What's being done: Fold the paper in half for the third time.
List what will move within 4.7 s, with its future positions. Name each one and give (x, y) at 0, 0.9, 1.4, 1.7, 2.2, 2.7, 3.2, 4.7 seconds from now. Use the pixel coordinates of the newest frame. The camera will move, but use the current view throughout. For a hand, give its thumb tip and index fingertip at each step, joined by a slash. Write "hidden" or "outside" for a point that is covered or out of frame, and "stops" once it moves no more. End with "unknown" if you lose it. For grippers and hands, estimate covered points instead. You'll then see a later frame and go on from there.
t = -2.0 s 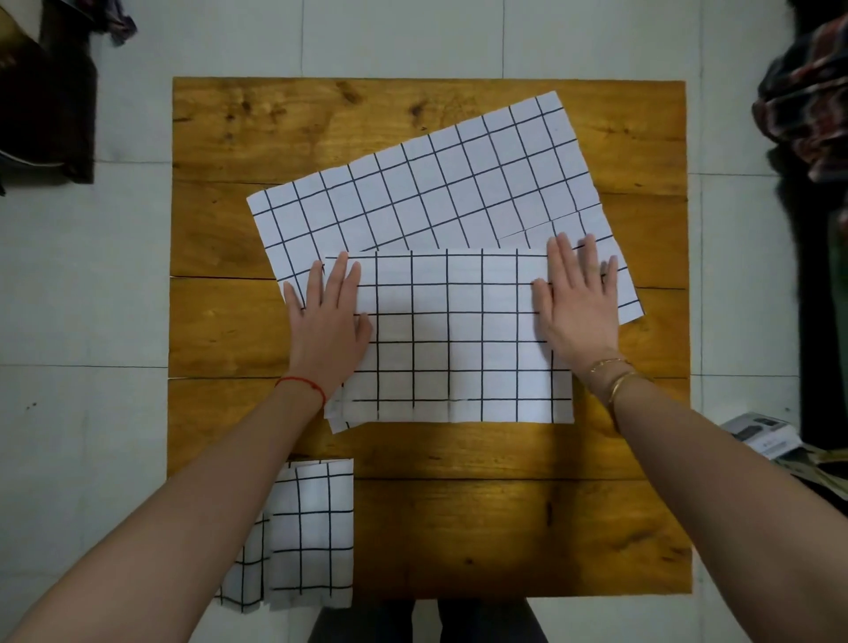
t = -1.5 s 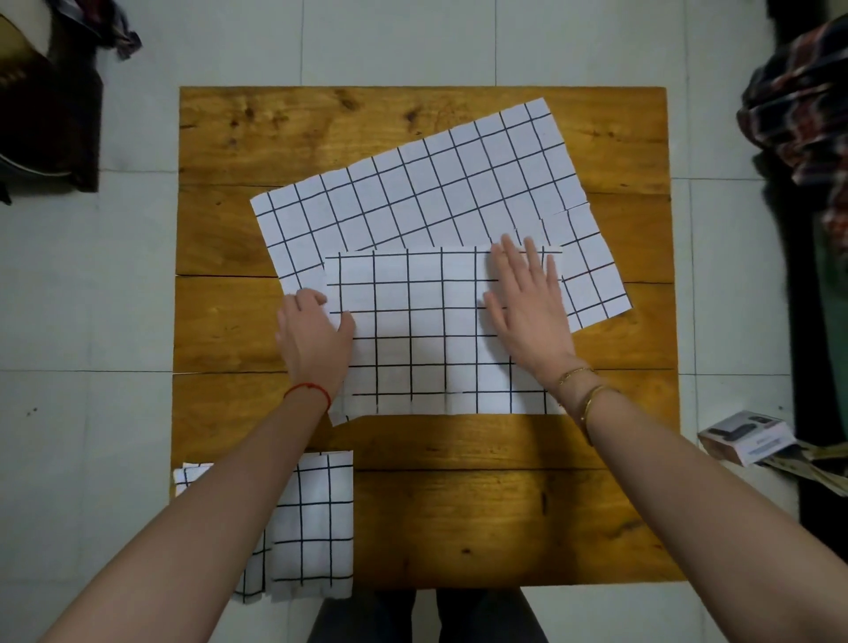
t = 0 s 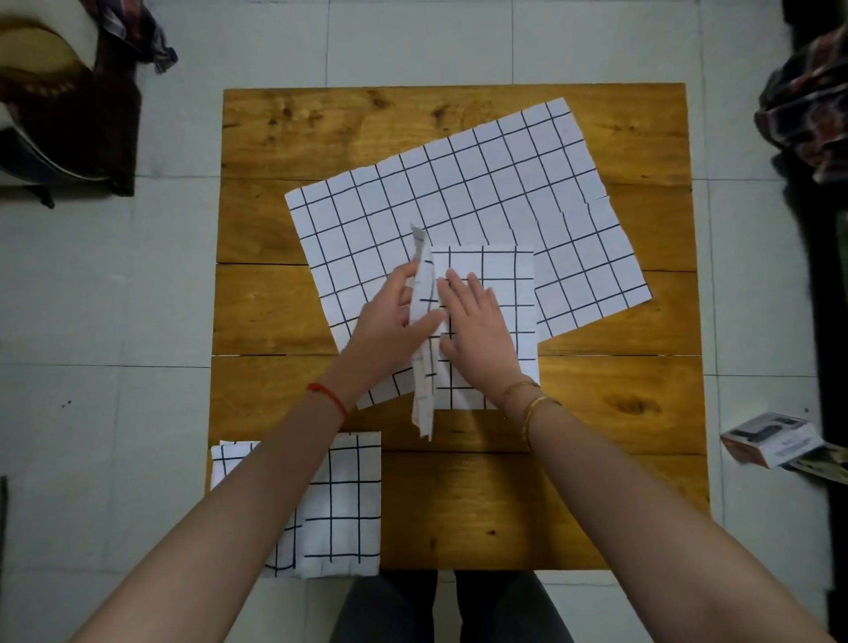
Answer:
white grid-patterned paper: (453, 329) (480, 329) (478, 327) (478, 326) (477, 327) (477, 324) (478, 326) (474, 313)
left hand: (441, 308)/(431, 266) (424, 301)/(426, 252) (430, 307)/(426, 252) (430, 306)/(426, 253) (420, 325)/(421, 282) (404, 414)/(418, 375) (408, 344)/(408, 329) (415, 312)/(412, 304)
right hand: (438, 330)/(445, 281) (470, 298)/(465, 261) (482, 286)/(481, 246) (522, 280)/(537, 242) (455, 297)/(450, 260) (455, 298)/(448, 259) (532, 283)/(536, 275) (515, 305)/(542, 323)

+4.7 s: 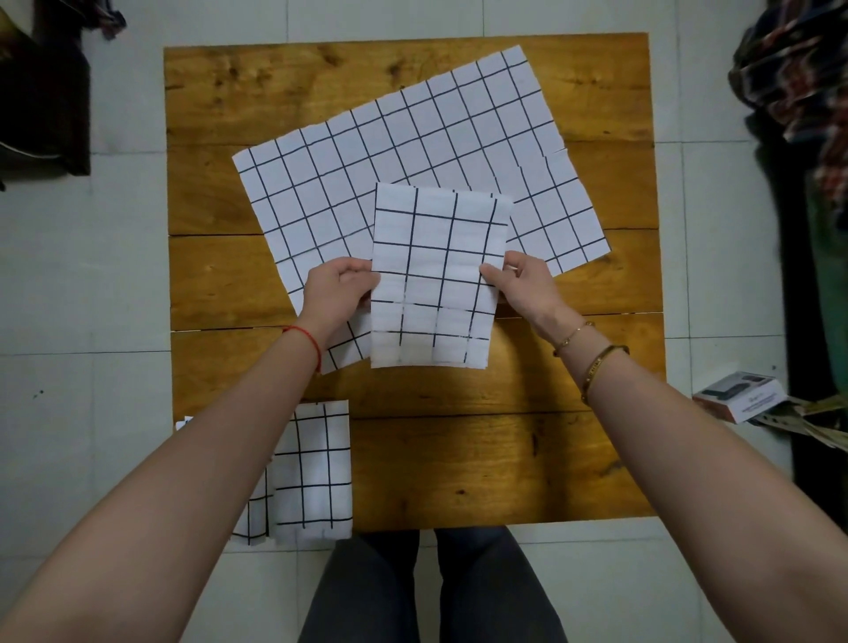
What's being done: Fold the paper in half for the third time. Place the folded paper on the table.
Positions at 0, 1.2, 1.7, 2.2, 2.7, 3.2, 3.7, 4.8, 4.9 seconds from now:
white grid-patterned paper: (436, 276) (436, 313) (441, 315) (440, 313) (441, 313) (442, 315) (441, 316) (417, 361) (411, 384)
left hand: (375, 277)/(373, 269) (383, 325)/(379, 282) (395, 348)/(380, 296) (397, 346)/(379, 294) (384, 366)/(383, 326) (388, 389)/(383, 343) (384, 363)/(372, 355) (357, 343)/(356, 327) (352, 357)/(356, 339)
right hand: (476, 265)/(504, 283) (465, 289)/(463, 264) (413, 334)/(403, 291) (475, 316)/(473, 277) (432, 357)/(424, 317) (474, 383)/(467, 345) (488, 288)/(485, 278) (464, 368)/(463, 349) (456, 402)/(457, 383)

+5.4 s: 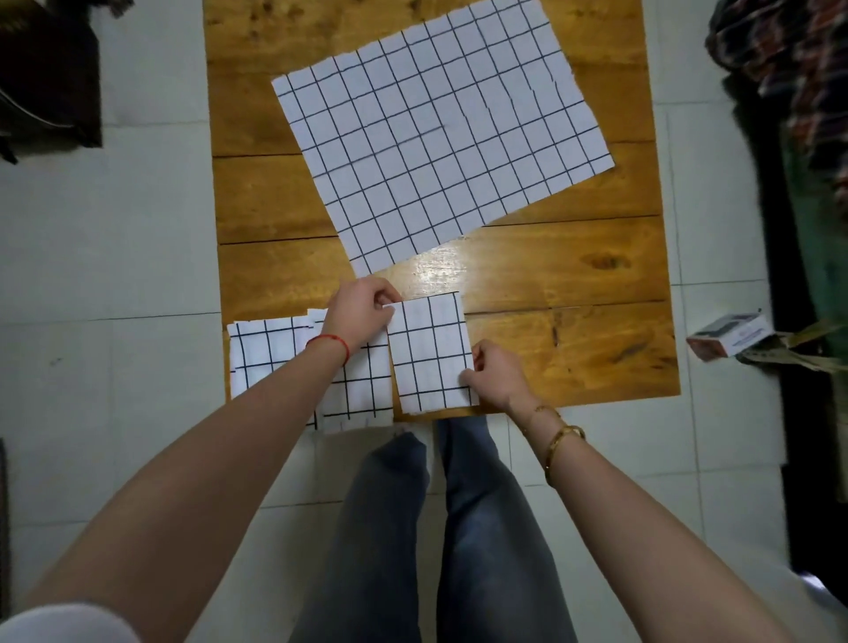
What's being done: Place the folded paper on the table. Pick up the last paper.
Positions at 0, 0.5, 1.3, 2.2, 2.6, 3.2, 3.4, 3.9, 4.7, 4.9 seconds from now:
white grid-patterned paper: (441, 127) (441, 127) (441, 127) (450, 118) (480, 96) (449, 60) (473, 26) outside outside outside
left hand: (383, 309)/(399, 302) (382, 312)/(395, 303) (308, 208)/(324, 174) (308, 181)/(311, 141) (348, 127)/(348, 120) outside outside outside unknown
right hand: (463, 375)/(471, 364) (457, 367)/(470, 365) (385, 242)/(396, 228) (406, 184)/(404, 188) (506, 88)/(490, 79) (550, 3)/(570, 12) outside outside unknown

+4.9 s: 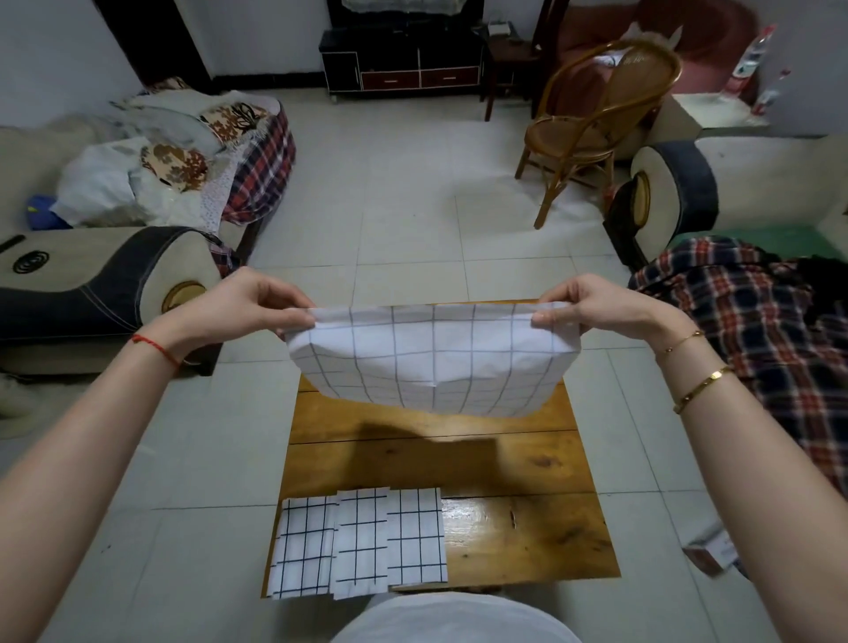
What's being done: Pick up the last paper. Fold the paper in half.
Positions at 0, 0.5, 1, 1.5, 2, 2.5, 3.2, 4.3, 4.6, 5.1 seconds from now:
white grid-patterned paper: (433, 362) (433, 393) (429, 380) (426, 375) (427, 397) (428, 413) (433, 419) (429, 398) stops
left hand: (314, 322)/(320, 317) (336, 296)/(340, 289) (351, 308)/(356, 299) (358, 338)/(364, 329) (365, 415)/(379, 407) (368, 377)/(362, 393) (372, 391)/(374, 394) (374, 392)/(364, 376) (376, 414)/(363, 391) (375, 396)/(372, 373)
right hand: (532, 318)/(528, 324) (511, 290)/(506, 289) (492, 298)/(483, 298) (495, 328)/(486, 323) (507, 399)/(490, 385) (513, 434)/(490, 408) (483, 360)/(498, 372) (486, 376)/(496, 358) (492, 389)/(498, 370) (474, 385)/(480, 365)

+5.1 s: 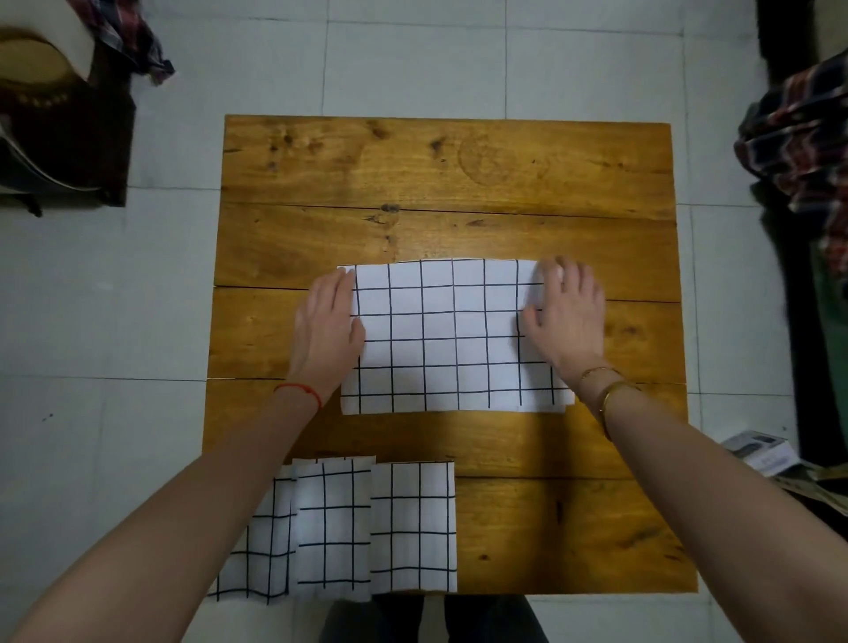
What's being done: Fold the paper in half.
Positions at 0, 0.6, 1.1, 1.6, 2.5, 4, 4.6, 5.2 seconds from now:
white grid-patterned paper: (454, 335) (454, 336) (452, 333) (452, 334) (451, 336) (489, 342) stops
left hand: (354, 315)/(348, 270) (375, 313)/(367, 271) (369, 315)/(360, 270) (364, 318)/(349, 271) (360, 336)/(327, 341) (521, 363)/(498, 304) (436, 352)/(442, 302) (444, 320)/(443, 265)
right hand: (535, 307)/(552, 267) (489, 298)/(505, 262) (455, 289)/(464, 249) (407, 300)/(410, 262) (463, 338)/(470, 288) (540, 318)/(534, 354) (552, 318)/(558, 328) (461, 317)/(461, 274)

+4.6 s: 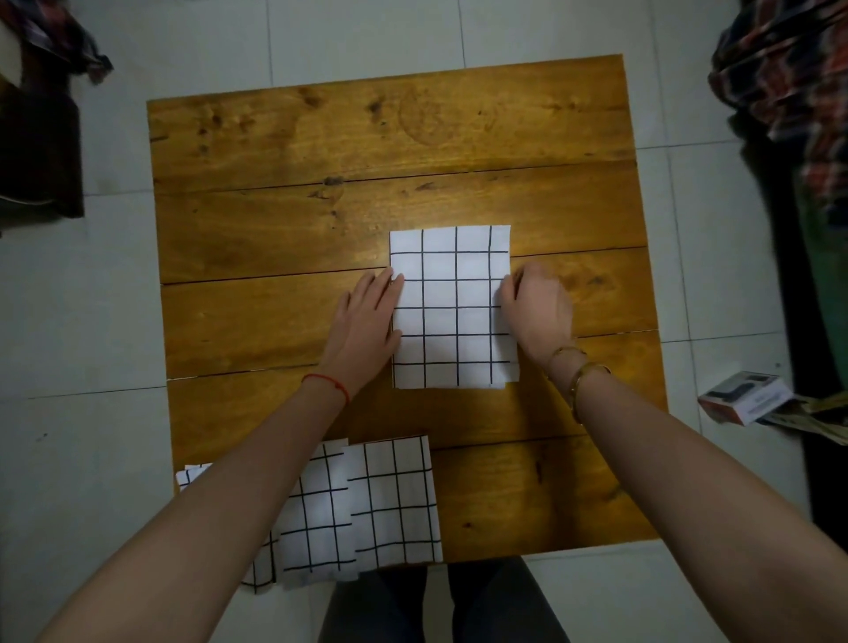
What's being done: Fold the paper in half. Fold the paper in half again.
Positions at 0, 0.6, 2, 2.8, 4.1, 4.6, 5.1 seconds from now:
white grid-patterned paper: (453, 308) (454, 305) (451, 309) (454, 307) (444, 304) (435, 294) (439, 328)
left hand: (397, 325)/(397, 273) (404, 292)/(395, 234) (390, 415)/(399, 370) (395, 315)/(387, 308) (388, 316)/(378, 296) (376, 300)/(376, 283) (369, 308)/(363, 294)
right hand: (513, 276)/(522, 286) (420, 286)/(416, 241) (445, 293)/(426, 247) (513, 292)/(515, 290) (491, 304)/(499, 285) (487, 290)/(481, 272) (491, 283)/(491, 290)

